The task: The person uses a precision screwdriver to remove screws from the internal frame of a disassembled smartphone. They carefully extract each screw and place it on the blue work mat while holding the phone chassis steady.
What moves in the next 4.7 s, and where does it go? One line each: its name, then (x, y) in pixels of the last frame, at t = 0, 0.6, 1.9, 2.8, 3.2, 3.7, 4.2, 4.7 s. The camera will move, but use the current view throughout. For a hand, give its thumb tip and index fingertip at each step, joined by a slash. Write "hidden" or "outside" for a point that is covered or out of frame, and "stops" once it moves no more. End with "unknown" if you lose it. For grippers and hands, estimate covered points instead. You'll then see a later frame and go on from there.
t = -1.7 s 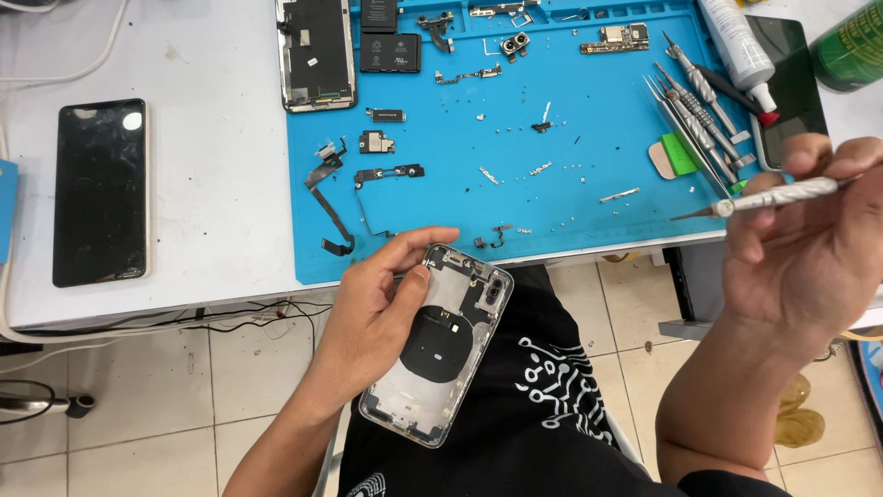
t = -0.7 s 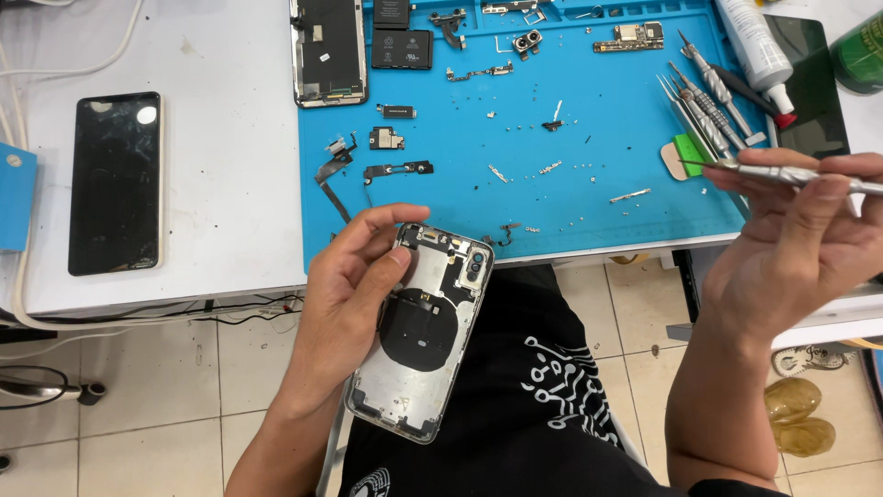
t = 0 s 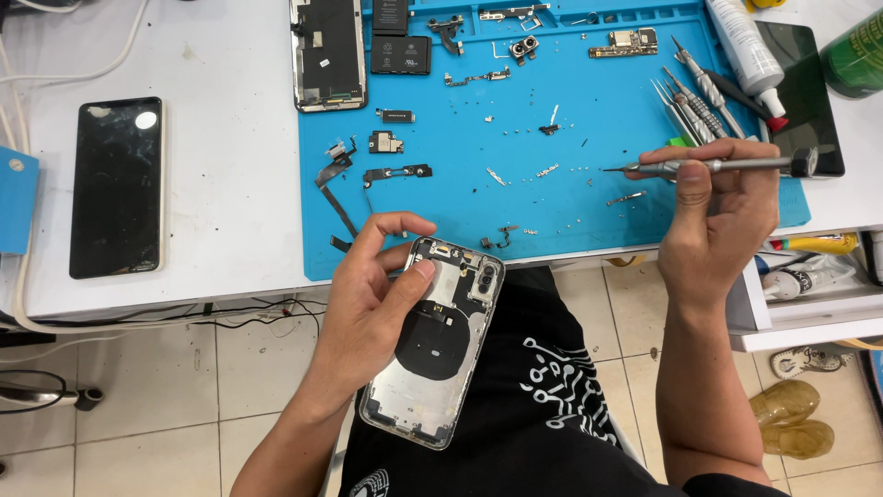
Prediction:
open smartphone chassis: (433, 342) (481, 353) (468, 347) (476, 352) (475, 350) (475, 349) (477, 362) (476, 372)
silver precision screwdriver: (715, 166) (676, 274) (622, 296) (638, 305) (631, 310) (625, 307) (615, 310) (590, 319)
left hand: (430, 260)/(436, 234) (501, 284)/(504, 273) (487, 291)/(489, 288) (498, 299)/(495, 293) (497, 296)/(491, 294) (493, 292)/(494, 280) (472, 283)/(496, 226) (475, 284)/(507, 245)
right hand: (696, 151)/(701, 154) (665, 274)/(669, 260) (607, 301)/(645, 288) (624, 314)/(672, 310) (617, 318)/(666, 314) (607, 313)/(653, 305) (598, 318)/(648, 315) (582, 326)/(622, 325)

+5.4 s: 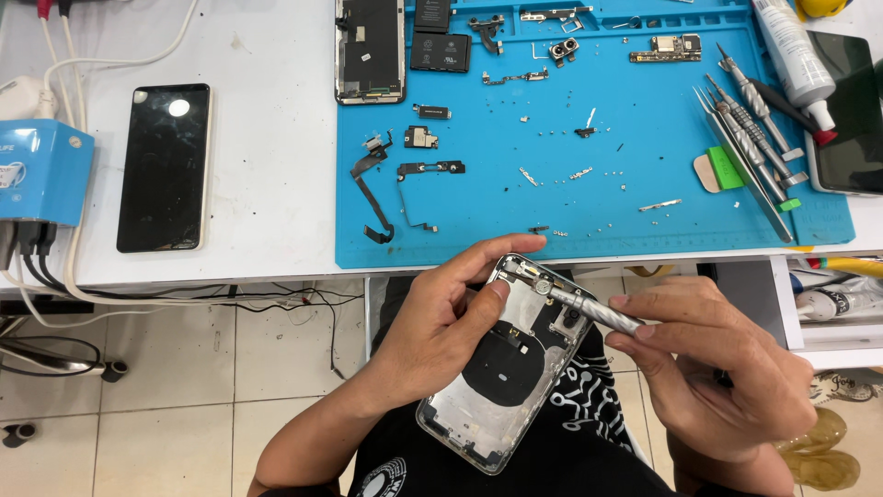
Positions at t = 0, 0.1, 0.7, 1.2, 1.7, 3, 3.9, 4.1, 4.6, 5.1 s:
open smartphone chassis: (505, 363) (505, 363) (508, 362) (503, 362) (500, 361) (498, 360) (499, 362) (496, 345) (483, 323) (502, 333)
silver precision screwdriver: (621, 323) (621, 322) (613, 330) (610, 324) (609, 321) (600, 320) (597, 329) (636, 298) (728, 201) (726, 268)
left hand: (508, 280)/(541, 243) (506, 280)/(542, 243) (502, 286)/(536, 236) (497, 291)/(527, 234) (493, 288)/(522, 231) (490, 287)/(518, 229) (489, 287)/(521, 232) (484, 273)/(508, 218) (473, 256)/(493, 263) (525, 283)/(535, 263)
right hand: (608, 330)/(648, 335) (607, 325)/(651, 333) (606, 350)/(647, 316) (601, 357)/(628, 311) (606, 330)/(646, 311) (594, 327)/(628, 309) (582, 336)/(618, 314) (632, 309)/(657, 289) (724, 194)/(729, 189) (748, 275)/(742, 256)

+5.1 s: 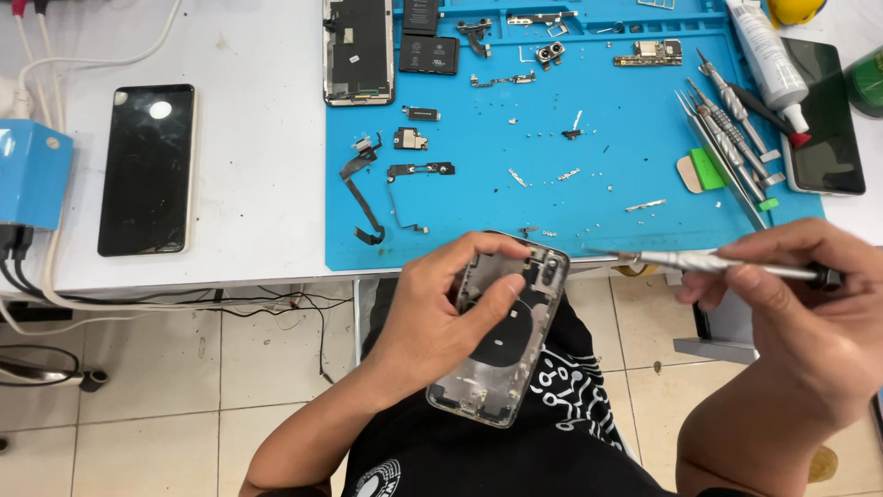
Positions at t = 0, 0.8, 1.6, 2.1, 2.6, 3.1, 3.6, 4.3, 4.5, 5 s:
open smartphone chassis: (498, 330) (504, 344) (503, 336) (511, 344) (512, 364) stops
silver precision screwdriver: (715, 264) (654, 294) (640, 307) (615, 308) (613, 321) (613, 324) (612, 325) (610, 324) (607, 323) (602, 326)
left hand: (520, 279)/(530, 260) (532, 291)/(527, 289) (523, 275)/(518, 277) (490, 279)/(522, 216) (504, 288)/(533, 225) (505, 289)/(535, 226) (505, 289)/(535, 225) (503, 288)/(537, 225) (505, 286)/(532, 223) (500, 282)/(527, 219)
right hand: (736, 271)/(730, 253) (671, 299)/(675, 282) (642, 316)/(647, 292) (631, 319)/(641, 322) (630, 329)/(633, 331) (629, 328)/(632, 331) (625, 333)/(631, 332) (621, 332)/(629, 331) (613, 338)/(634, 323) (608, 339)/(633, 323)

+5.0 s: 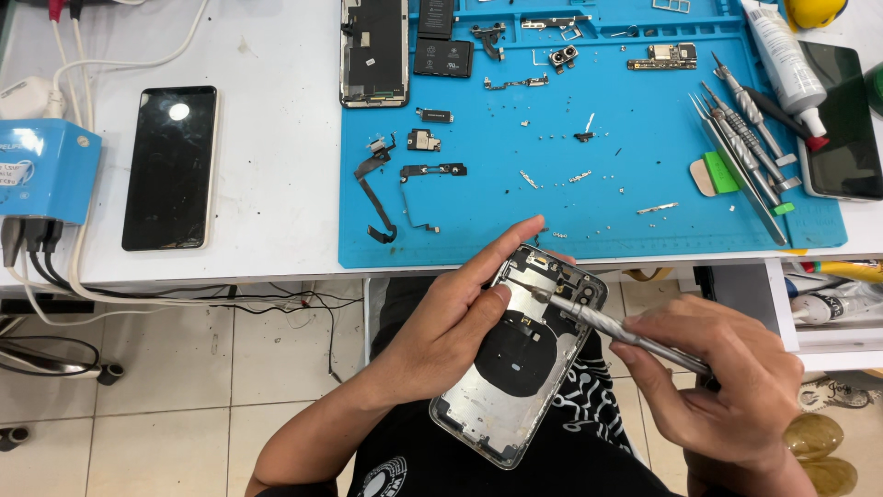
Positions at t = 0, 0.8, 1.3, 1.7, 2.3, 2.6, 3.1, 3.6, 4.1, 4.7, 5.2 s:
open smartphone chassis: (517, 358) (517, 357) (516, 357) (515, 360) (515, 358) (515, 352) (513, 350) (506, 338) (504, 303) (497, 304) (527, 301)
silver precision screwdriver: (610, 327) (610, 327) (608, 326) (606, 327) (606, 326) (603, 328) (600, 327) (751, 293) (784, 185) (733, 169) (705, 259)
left hand: (509, 281)/(536, 219) (508, 283)/(540, 220) (510, 285)/(544, 219) (508, 287)/(543, 221) (511, 282)/(547, 219) (507, 281)/(544, 216) (505, 280)/(545, 218) (493, 313)/(520, 202) (507, 272)/(487, 180) (504, 270)/(510, 245) (548, 281)/(555, 266)
right hand: (616, 340)/(641, 324) (616, 340)/(644, 326) (615, 342)/(647, 339) (616, 340)/(646, 337) (587, 357)/(643, 314) (591, 341)/(621, 320) (588, 336)/(623, 327) (758, 304)/(787, 308) (827, 166)/(808, 178) (766, 143)/(761, 157) (756, 253)/(737, 253)

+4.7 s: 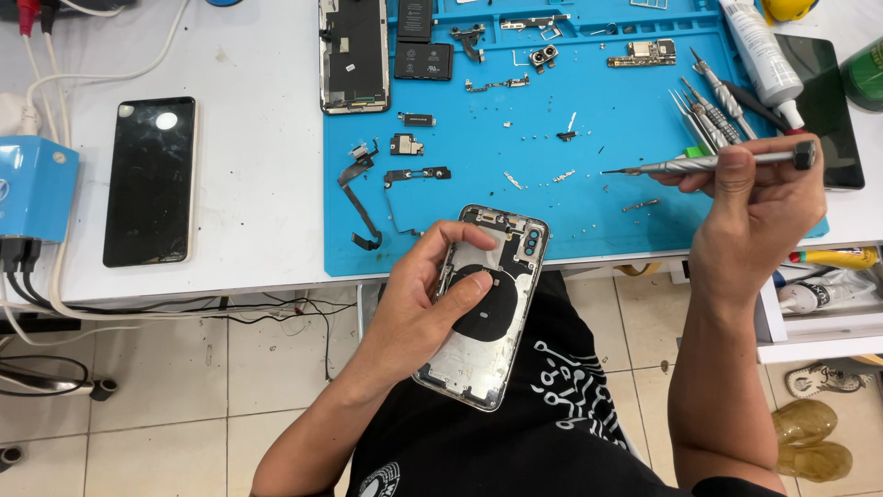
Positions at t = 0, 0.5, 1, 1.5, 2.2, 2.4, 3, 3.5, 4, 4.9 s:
open smartphone chassis: (480, 308) (509, 305) (505, 305) (504, 310) (487, 289) (488, 290) (498, 307) (503, 316) stops
silver precision screwdriver: (711, 164) (684, 255) (666, 274) (661, 291) (615, 294) (616, 287) (609, 294) (593, 304) (593, 301) (585, 307)
left hand: (485, 273)/(492, 248) (528, 284)/(536, 268) (521, 282)/(522, 281) (520, 282)/(517, 287) (495, 264)/(495, 261) (505, 272)/(500, 235) (484, 286)/(488, 208) (482, 295)/(499, 215) (479, 298)/(499, 216) (477, 303)/(496, 217)
right hand: (740, 138)/(738, 151) (732, 249)/(716, 248) (702, 266)/(693, 265) (696, 296)/(687, 282) (628, 309)/(654, 308) (634, 307)/(656, 297) (631, 312)/(658, 308) (607, 317)/(624, 315) (607, 312)/(625, 313) (608, 325)/(619, 315)

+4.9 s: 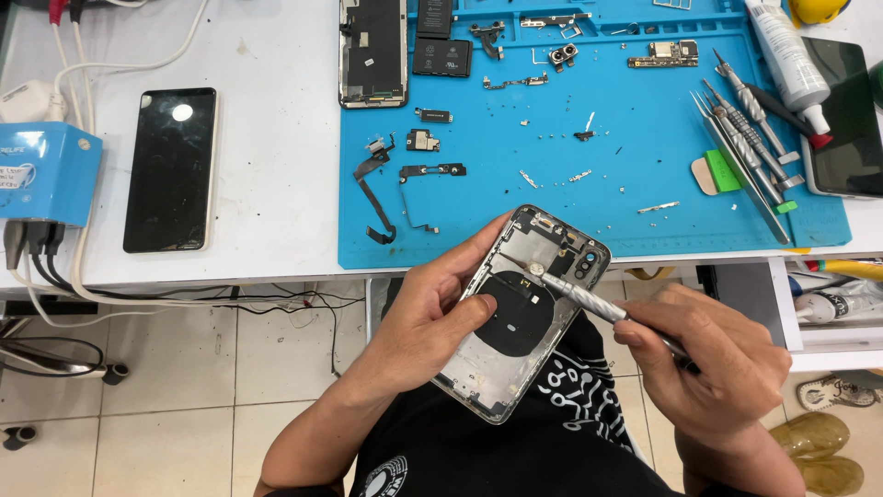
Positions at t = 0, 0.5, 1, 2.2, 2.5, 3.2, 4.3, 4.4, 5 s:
silver precision screwdriver: (599, 306) (620, 314) (623, 316) (600, 295) stops
left hand: (490, 298)/(512, 213) (505, 281)/(515, 267) (509, 278)/(503, 276) (510, 300)/(487, 185) (503, 298)/(507, 198) (504, 302)/(507, 203) stops
right hand: (622, 325)/(633, 316) (668, 311)/(651, 328) (657, 329)/(650, 314) (617, 310)/(627, 305) (613, 313)/(629, 292) (598, 312)/(632, 289) (589, 339)/(621, 293) (608, 315)/(635, 303) (580, 338)/(619, 295)

